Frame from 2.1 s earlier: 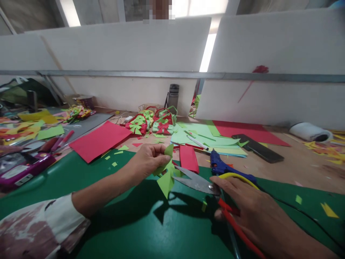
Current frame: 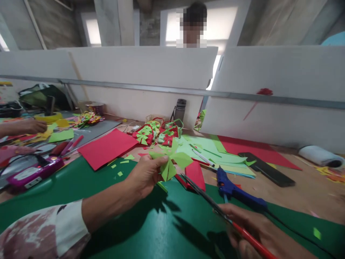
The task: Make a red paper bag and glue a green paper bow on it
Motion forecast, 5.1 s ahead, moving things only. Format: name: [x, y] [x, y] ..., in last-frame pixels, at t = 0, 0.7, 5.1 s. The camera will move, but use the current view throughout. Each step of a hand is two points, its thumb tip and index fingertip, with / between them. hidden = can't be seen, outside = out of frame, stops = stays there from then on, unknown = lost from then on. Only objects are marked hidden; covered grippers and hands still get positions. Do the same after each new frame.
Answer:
scissors with red and yellow handles: [221, 213] [225, 219] [225, 220]
green paper bow cutout: [170, 158] [170, 155] [180, 174]
left hand: [170, 157]/[170, 158] [174, 157]/[172, 157] [181, 177]/[180, 179]
right hand: [233, 247]/[213, 214] [236, 257]/[215, 226] [225, 236]/[216, 231]

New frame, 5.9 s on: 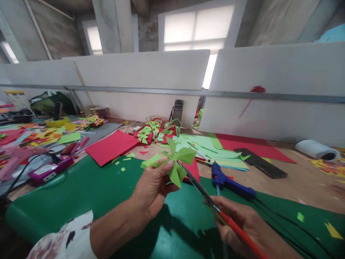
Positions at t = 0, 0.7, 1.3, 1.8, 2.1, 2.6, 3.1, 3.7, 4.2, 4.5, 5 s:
scissors with red and yellow handles: [213, 206] [215, 209] [216, 210] [215, 211] [216, 208] [216, 197] [214, 199] stops
green paper bow cutout: [175, 160] [182, 170] [183, 171] [182, 176] [178, 172] [173, 164] [176, 165] stops
left hand: [175, 162]/[176, 161] [185, 172]/[180, 171] [181, 165]/[180, 163] [183, 179]/[185, 177] [180, 175]/[177, 178] [175, 165]/[175, 169] [179, 166]/[177, 167] [179, 166]/[177, 170] stops
right hand: [214, 225]/[199, 207] [217, 227]/[200, 212] [210, 224]/[203, 217] [214, 232]/[206, 223] [222, 237]/[205, 216] [219, 219]/[207, 207] [217, 222]/[210, 210] [216, 221]/[205, 201] [218, 218]/[206, 196] [218, 216]/[206, 195] [221, 214]/[207, 192]

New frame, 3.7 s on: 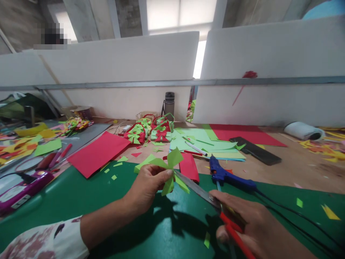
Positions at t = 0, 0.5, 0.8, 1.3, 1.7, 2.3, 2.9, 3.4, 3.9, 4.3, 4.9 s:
scissors with red and yellow handles: [216, 204] [215, 203] [215, 202] [215, 202] [215, 201] [215, 200] [216, 199] [217, 195] [225, 176] [249, 159] [252, 163]
green paper bow cutout: [172, 170] [173, 171] [174, 172] [174, 171] [174, 171] [173, 170] [174, 170] [173, 170] [179, 175] [190, 183] [197, 186]
left hand: [175, 171]/[174, 174] [176, 172]/[175, 175] [177, 174]/[176, 176] [177, 173]/[175, 175] [178, 173]/[175, 175] [178, 172]/[175, 174] [178, 173]/[174, 174] [176, 173]/[172, 174] [182, 177]/[180, 181] [197, 188]/[190, 190] [203, 192]/[194, 190]
right hand: [220, 227]/[207, 205] [223, 223]/[207, 199] [222, 221]/[207, 198] [226, 218]/[209, 195] [224, 220]/[207, 195] [224, 219]/[205, 194] [223, 216]/[207, 193] [230, 217]/[211, 192] [225, 195]/[220, 173] [246, 171]/[245, 153] [253, 169]/[253, 163]

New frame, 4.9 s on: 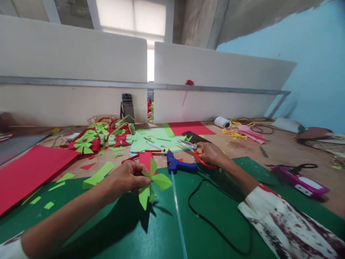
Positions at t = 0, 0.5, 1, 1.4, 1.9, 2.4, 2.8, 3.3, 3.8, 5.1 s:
green paper bow cutout: [151, 178] [155, 187] [136, 188] [126, 171] [130, 187] [129, 179] [129, 185] [146, 206] stops
blue hot glue gun: [174, 163] [174, 163] [174, 163] [174, 163] [174, 163] [174, 163] [174, 163] [174, 162] [186, 144] [172, 170]
left hand: [154, 182]/[147, 183] [156, 193]/[150, 193] [133, 184]/[135, 173] [121, 169]/[121, 158] [129, 182]/[131, 171] [123, 175]/[125, 166] [126, 182]/[128, 171] [141, 191]/[145, 179] [139, 229]/[135, 233] [144, 183]/[144, 181]
right hand: [196, 152]/[196, 148] [172, 169]/[169, 158] [161, 179]/[156, 167] [164, 196]/[163, 196] [165, 189]/[167, 190] [148, 201]/[149, 203] [177, 143]/[177, 146] [189, 164]/[177, 161] [186, 155]/[189, 156] [177, 183]/[171, 189]

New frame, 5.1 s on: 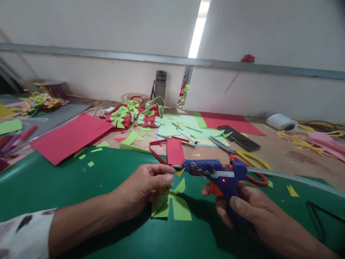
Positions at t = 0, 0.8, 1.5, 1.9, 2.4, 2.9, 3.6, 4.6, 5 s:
blue hot glue gun: [220, 174] [225, 183] [212, 202] [214, 204] [209, 204] [216, 204] [213, 208] [231, 207] [222, 155]
left hand: [177, 176]/[174, 172] [150, 177]/[151, 179] [166, 225]/[161, 212] [166, 223]/[160, 212] [165, 220]/[160, 211] [166, 218]/[161, 211] stops
right hand: [222, 191]/[205, 190] [230, 210]/[235, 234] [218, 229]/[216, 228] [219, 230]/[221, 230] [218, 229]/[219, 230] [220, 229]/[219, 228] [220, 234]/[217, 227] [237, 233]/[234, 233] [236, 167]/[227, 149]

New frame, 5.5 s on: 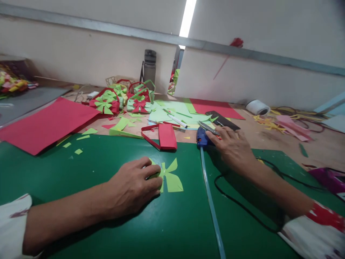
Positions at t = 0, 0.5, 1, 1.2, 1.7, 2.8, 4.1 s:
left hand: [160, 189]/[157, 187] [161, 189]/[158, 187] [161, 189]/[156, 188] [161, 189]/[156, 188] [161, 188]/[157, 188] [161, 187]/[158, 186] [159, 181]/[165, 180]
right hand: [223, 142]/[208, 133] [179, 153]/[173, 153] [167, 167]/[166, 168] [166, 168]/[170, 167] [168, 171]/[172, 169] [167, 170]/[171, 168] [173, 171]/[171, 169]

